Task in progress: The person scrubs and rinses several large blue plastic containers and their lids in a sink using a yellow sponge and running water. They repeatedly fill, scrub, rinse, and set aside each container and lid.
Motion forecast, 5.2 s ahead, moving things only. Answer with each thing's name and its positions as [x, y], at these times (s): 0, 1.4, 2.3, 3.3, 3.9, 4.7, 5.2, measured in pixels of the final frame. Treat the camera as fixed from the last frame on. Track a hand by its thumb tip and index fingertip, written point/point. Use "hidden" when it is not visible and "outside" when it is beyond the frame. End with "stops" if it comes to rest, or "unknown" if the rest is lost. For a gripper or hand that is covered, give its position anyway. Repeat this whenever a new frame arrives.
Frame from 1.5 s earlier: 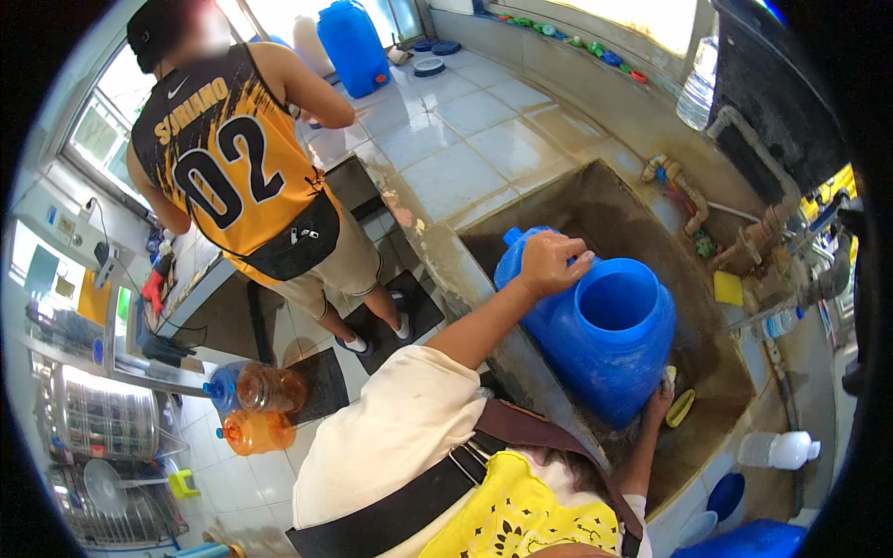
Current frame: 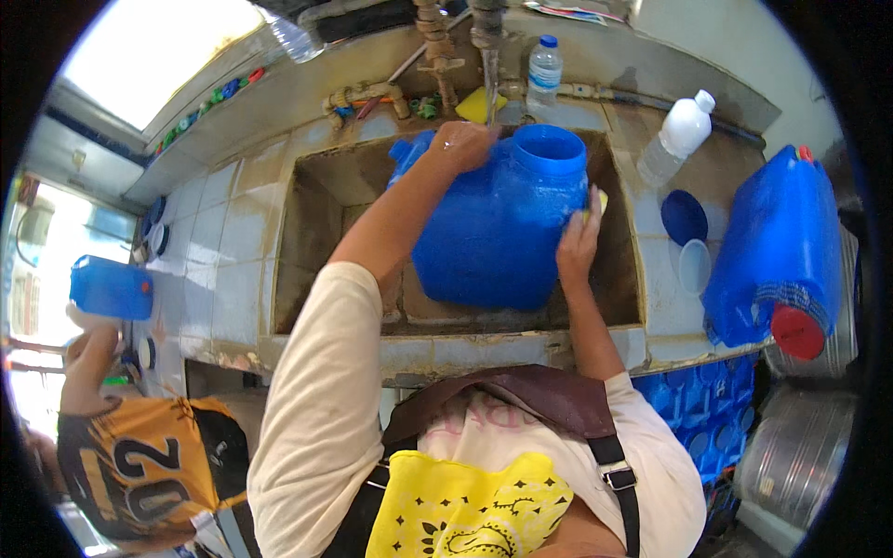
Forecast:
large blue plastic water container: [491, 223] [429, 239] [498, 199] [408, 212] [401, 212] [485, 205] [476, 207]
yellow sponge: [600, 202] hidden hidden [446, 136] hidden hidden [503, 184]
left hand: [488, 149]/[487, 141] [375, 210]/[377, 223] [547, 167]/[547, 160] [337, 239]/[334, 233] [315, 238]/[308, 234] [508, 121]/[507, 154] [523, 134]/[522, 139]
right hand: [579, 211]/[594, 189] [488, 231]/[485, 221] [606, 186]/[586, 178] [446, 158]/[433, 144] [492, 203]/[479, 213] [552, 105]/[551, 112] [506, 194]/[498, 159]

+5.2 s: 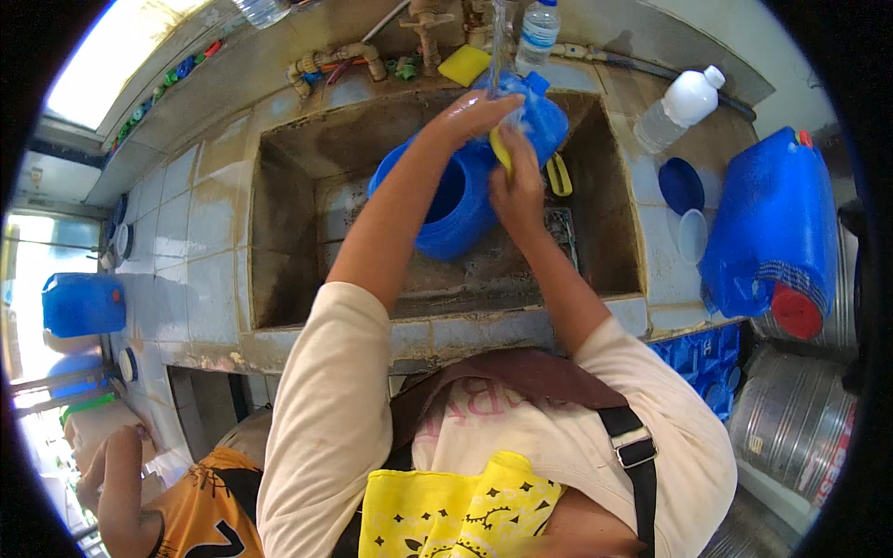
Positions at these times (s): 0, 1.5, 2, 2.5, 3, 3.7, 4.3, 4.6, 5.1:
large blue plastic water container: [467, 174] [434, 177] [483, 206] [439, 155] [400, 129] [403, 132] [424, 166] [418, 156] [429, 170]
yellow sponge: [501, 149] [668, 224] stops
small dark blue screw cap: hidden hidden hidden hidden [320, 288] [320, 288] [320, 288] [320, 288] [295, 247]
left hand: [521, 95]/[515, 101] [366, 125]/[400, 123] [353, 218]/[359, 229] [243, 152]/[255, 144] unknown
right hand: [505, 160]/[497, 123] [548, 132]/[556, 112] [605, 158]/[599, 146] [583, 185]/[563, 183] [481, 185]/[464, 187] [542, 169]/[533, 169] [540, 101]/[540, 103] [542, 152]/[537, 140] [541, 155]/[543, 135]

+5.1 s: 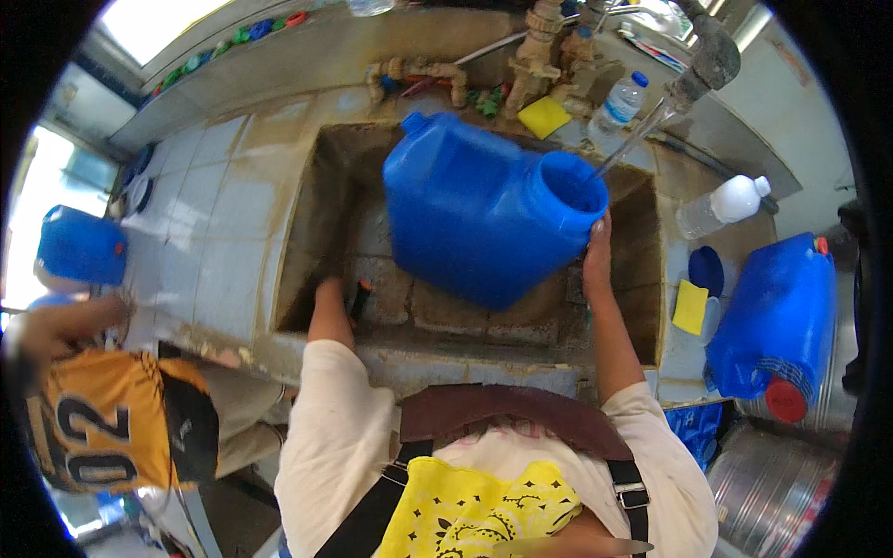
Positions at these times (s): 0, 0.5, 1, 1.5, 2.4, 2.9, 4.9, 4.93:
large blue plastic water container: [486, 209] [475, 227] [448, 226] [448, 226] [484, 220] [485, 223] [469, 246] [469, 246]
small dark blue screw cap: [329, 250] [317, 193] [590, 172] [556, 163] [373, 165] [424, 140] [393, 209] [389, 204]
left hand: [348, 271]/[335, 276] [317, 196]/[312, 192] [571, 164]/[565, 155] [548, 163]/[537, 144] [354, 138]/[362, 135] [421, 121]/[400, 115] [394, 170]/[379, 171] [389, 178]/[368, 182]
right hand: [598, 222]/[598, 202] [595, 238]/[591, 220] [580, 167]/[569, 159] [554, 179]/[532, 179] [598, 183]/[595, 170] [596, 202]/[595, 184] [575, 199]/[572, 183] [575, 197]/[572, 181]

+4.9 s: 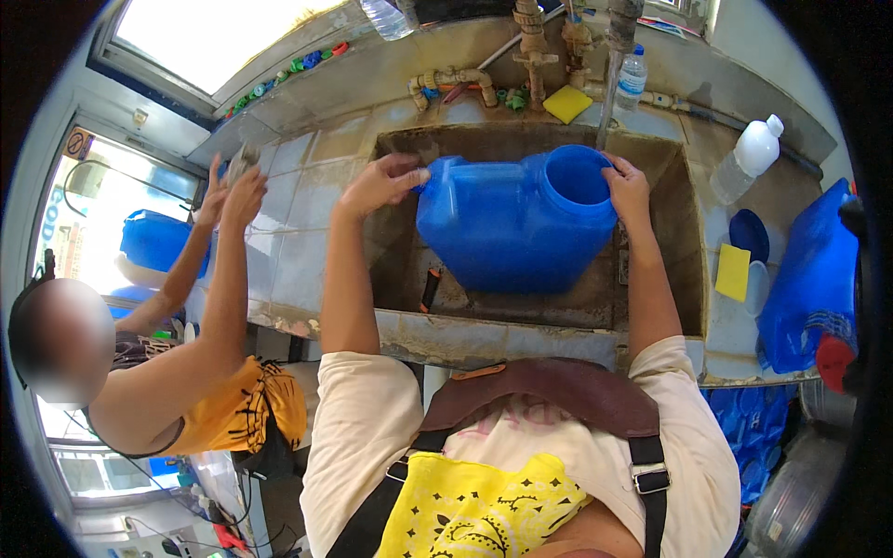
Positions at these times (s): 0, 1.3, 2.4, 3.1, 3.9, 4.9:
large blue plastic water container: [513, 223] [529, 204] [467, 171] [506, 165] [389, 137] [283, 158]
small dark blue screw cap: [421, 176] hidden hidden hidden hidden [291, 109]
left hand: [428, 162]/[416, 170] [406, 184]/[400, 177] [497, 202]/[507, 195] [515, 203]/[529, 202] [484, 169]/[501, 174] [348, 126]/[362, 125]
right hand: [604, 169]/[600, 155] [668, 196]/[644, 197] [430, 158]/[397, 98] [582, 247]/[593, 221] [499, 250]/[529, 153] [507, 195]/[506, 173]

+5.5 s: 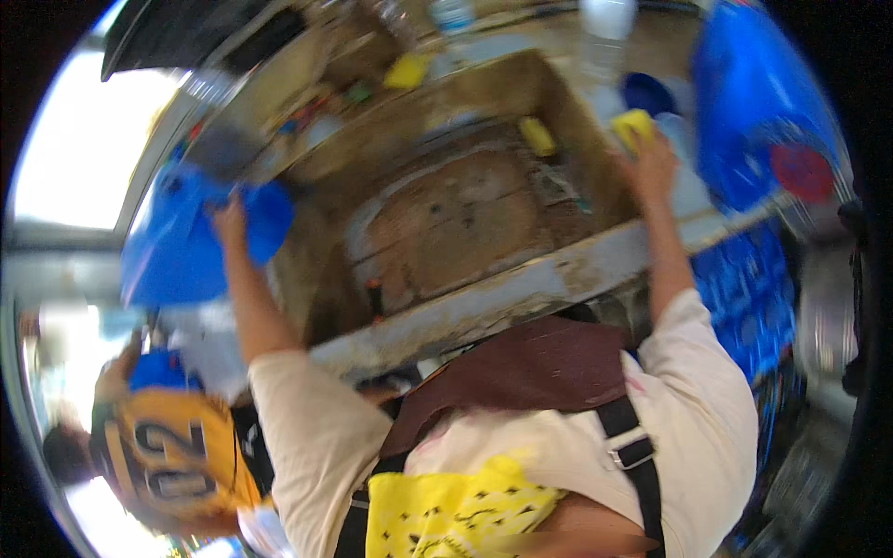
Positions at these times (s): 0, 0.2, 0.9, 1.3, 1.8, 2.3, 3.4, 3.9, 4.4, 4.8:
yellow sponge: [632, 128] [636, 132] [624, 146] [643, 98] [491, 161] [514, 139] [644, 101] stops
large dark blue round lid: [647, 95] [647, 95] [647, 95] [640, 82] [487, 168] [482, 172] [444, 146] [471, 145] stops
translucent round inner lid: [675, 139] [675, 139] [612, 154] [640, 159] stops
left hand: [235, 187]/[217, 192] [233, 206]/[217, 211] [594, 134]/[599, 138] [588, 122]/[580, 126] [464, 158]/[491, 155] [461, 162]/[470, 156] [433, 113]/[426, 127] [436, 136]/[457, 146] [435, 126]/[471, 114] [443, 124]/[480, 119]
right hand: [621, 148]/[639, 125] [638, 150]/[657, 129] [623, 157]/[636, 133] [626, 105]/[634, 105] [485, 166]/[497, 153] [484, 139]/[489, 139] [433, 119]/[436, 113] [466, 121]/[471, 116] [474, 138]/[470, 132] [475, 136]/[470, 133]

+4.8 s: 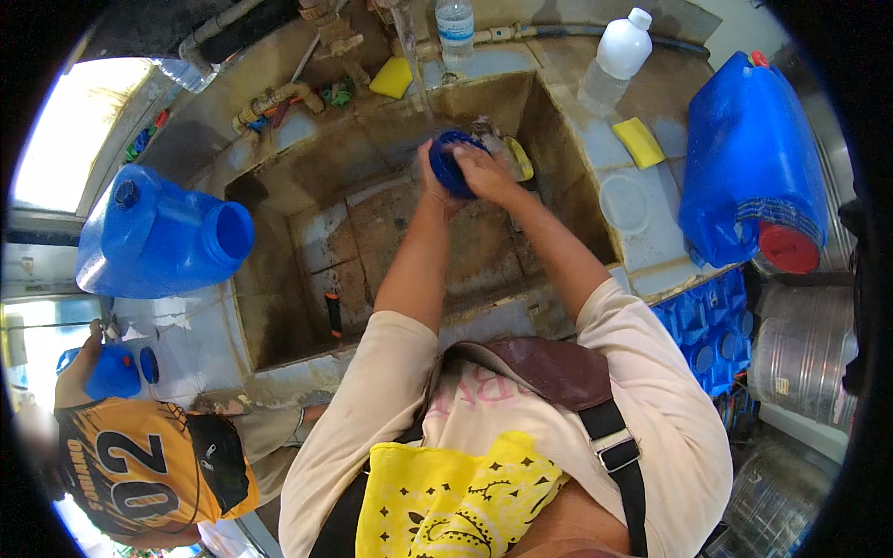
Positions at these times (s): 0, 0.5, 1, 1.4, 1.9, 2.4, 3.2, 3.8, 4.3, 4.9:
small dark blue screw cap: [126, 194] [126, 194] [126, 194] [126, 194] [126, 194] [126, 194] [126, 194] [126, 194] [127, 194] [234, 192]
large dark blue round lid: [455, 163] [450, 152] [394, 215] [419, 197] [452, 199] [433, 142] [380, 239] [429, 225] [442, 215] [447, 216]
translucent round inner lid: [624, 204] [624, 218] [435, 187] [428, 168] [448, 166] [504, 143] [506, 163] hidden hidden hidden
left hand: [424, 139]/[463, 136] [439, 116]/[448, 132] [362, 206]/[358, 214] [401, 169]/[417, 170] [425, 154]/[427, 161] [448, 178]/[451, 161] [367, 222]/[367, 209] [386, 228]/[380, 227] [181, 198]/[179, 197] [267, 211]/[256, 206]
right hand: [458, 157]/[451, 151] [578, 191]/[586, 171] [428, 157]/[440, 161] [421, 168]/[419, 160] [447, 157]/[463, 142] [516, 149]/[513, 131] [499, 175]/[487, 152] [439, 227]/[453, 196] [455, 212]/[458, 192] [460, 204]/[459, 192]

